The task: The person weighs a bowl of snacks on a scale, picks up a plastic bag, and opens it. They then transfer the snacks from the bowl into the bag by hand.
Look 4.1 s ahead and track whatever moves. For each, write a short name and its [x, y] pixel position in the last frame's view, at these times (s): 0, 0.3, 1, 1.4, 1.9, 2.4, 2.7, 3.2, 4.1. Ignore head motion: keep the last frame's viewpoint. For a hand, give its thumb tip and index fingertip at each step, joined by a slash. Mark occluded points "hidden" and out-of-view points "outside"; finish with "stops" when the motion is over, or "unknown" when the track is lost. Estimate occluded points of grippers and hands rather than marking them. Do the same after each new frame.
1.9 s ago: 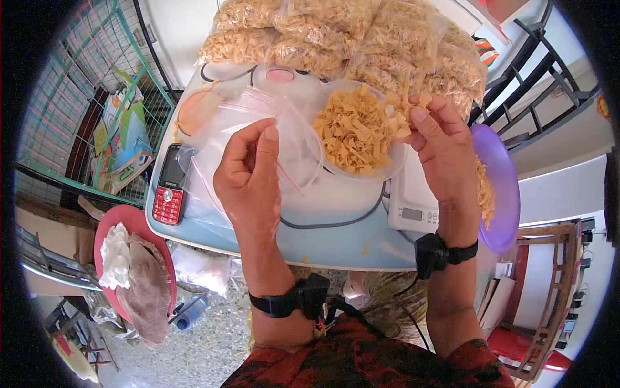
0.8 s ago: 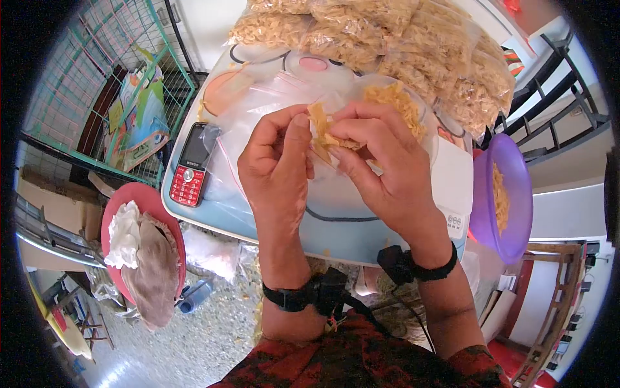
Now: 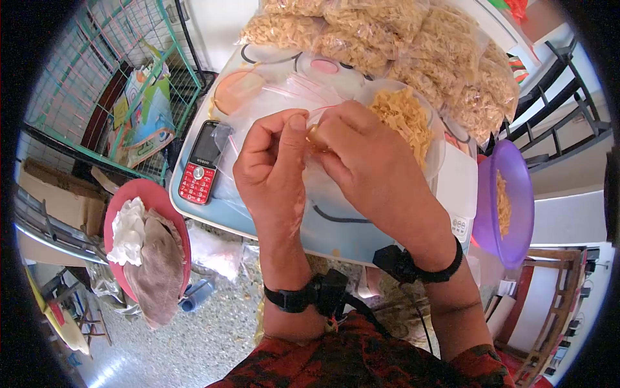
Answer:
clear zip bag: [316, 150] [316, 162] [321, 126] [327, 141] [339, 139] [333, 140] [346, 141] stops
handful of yellow snack strips: [316, 138] [310, 130] [324, 131] [316, 150] [321, 152] [317, 152] [332, 151] stops
left hand: [295, 119]/[299, 117] [293, 120]/[297, 120] [270, 117]/[270, 105] [287, 118]/[281, 113] [299, 113]/[299, 110] [296, 113]/[296, 111] [316, 117]/[312, 111] stops
right hand: [325, 154]/[330, 141] [333, 170]/[326, 156] [462, 120]/[461, 103] [425, 133]/[435, 102] [399, 129]/[403, 95] [428, 119]/[428, 106] [424, 131]/[426, 103] [417, 149]/[425, 92] [435, 129]/[436, 112]

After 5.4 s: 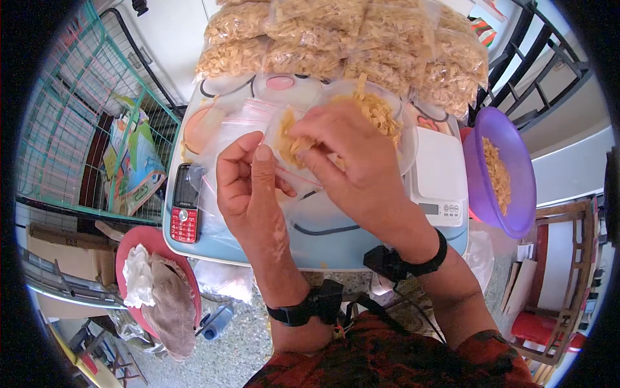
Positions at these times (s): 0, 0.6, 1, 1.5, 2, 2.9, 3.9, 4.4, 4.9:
clear zip bag: [289, 165] [278, 171] [274, 153] [284, 162] stops
handful of yellow snack strips: [291, 139] [280, 158] [271, 161] [277, 169] stops
left hand: [263, 146]/[257, 137] [257, 151]/[248, 140] [247, 153]/[240, 143] [238, 155]/[237, 147] stops
right hand: [306, 150]/[301, 130] [284, 164]/[295, 154] [291, 184]/[288, 176] [348, 152]/[336, 133] [390, 98]/[381, 80] [402, 89]/[390, 75] [371, 135]/[365, 118] [382, 121]/[384, 115] [372, 143]/[369, 108]

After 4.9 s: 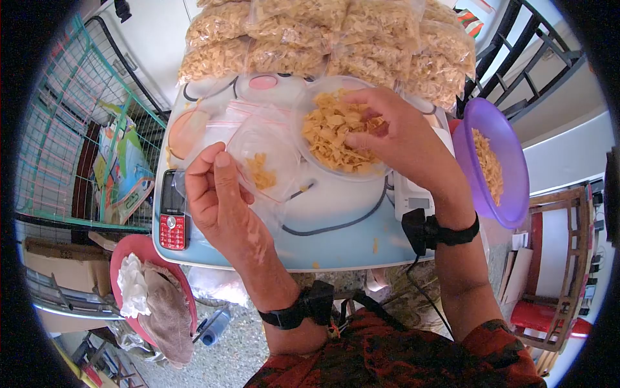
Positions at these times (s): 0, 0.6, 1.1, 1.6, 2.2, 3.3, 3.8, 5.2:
handful of yellow snack strips: hidden [336, 142] [379, 93] [384, 93] [266, 158] [252, 169] stops
right hand: [357, 139]/[353, 103] [344, 150]/[336, 133] [406, 87]/[397, 84] [409, 94]/[402, 87] [267, 163]/[275, 158] [358, 120]/[352, 97] [363, 124]/[363, 101] [352, 155]/[341, 119]

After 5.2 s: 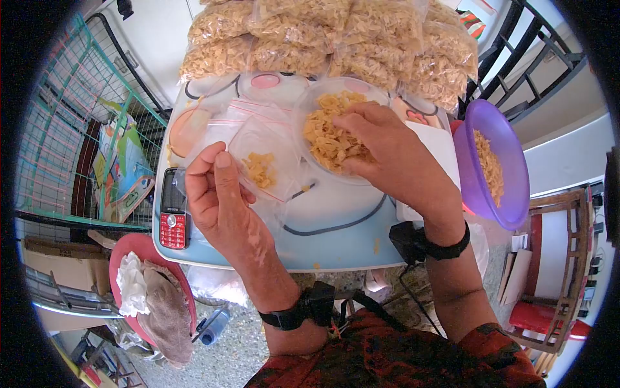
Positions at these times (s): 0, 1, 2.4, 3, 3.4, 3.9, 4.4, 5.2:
clear zip bag: [264, 163] [265, 161] [257, 164] [243, 167] [248, 162] [248, 164] [260, 167] [257, 167]
handful of yellow snack strips: hidden [327, 141] [263, 139] [243, 165] [248, 164] [254, 174] stops
right hand: [355, 155]/[345, 119] [333, 147]/[336, 130] [275, 136]/[270, 127] [260, 178]/[255, 164] [264, 162]/[263, 153] [262, 173]/[255, 163] [392, 160]/[396, 137] [390, 112]/[396, 105]

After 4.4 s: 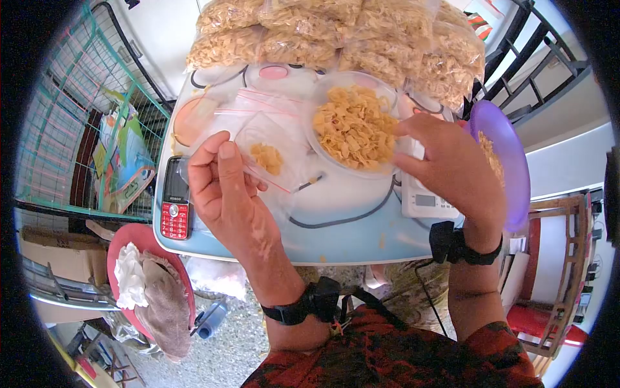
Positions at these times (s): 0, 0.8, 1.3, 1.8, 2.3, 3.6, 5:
clear zip bag: [271, 155] [267, 156] [269, 153] [267, 153] [268, 152] [252, 155] [260, 162]
handful of yellow snack strips: hidden hidden hidden [363, 129] [376, 87] [255, 158] [267, 163]
left hand: [225, 149]/[221, 139] [223, 148]/[216, 138] [223, 146]/[219, 136] [221, 147]/[217, 138] [223, 148]/[218, 136] [223, 145]/[217, 137] [201, 157]/[197, 145]
right hand: [401, 154]/[406, 132] [401, 106]/[406, 100] [370, 142]/[364, 105] [372, 133]/[362, 117] [396, 85]/[382, 77] [261, 165]/[276, 158] [306, 133]/[294, 117]

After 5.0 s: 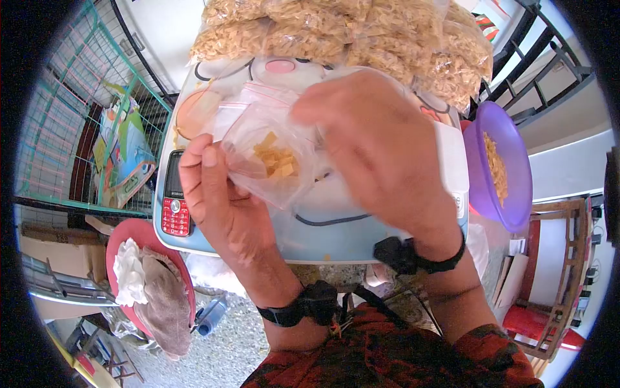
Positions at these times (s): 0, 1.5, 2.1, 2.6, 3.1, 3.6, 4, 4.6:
handful of yellow snack strips: hidden hidden [373, 111] [372, 109] [398, 73] stops
left hand: [206, 151]/[203, 139] [215, 146]/[213, 132] stops
right hand: [321, 128]/[309, 111] [386, 129]/[377, 99] [380, 118]/[379, 103] [378, 116]/[379, 108] [414, 86]/[408, 72] [415, 84]/[406, 75] [417, 86]/[407, 75] [419, 85]/[411, 72]

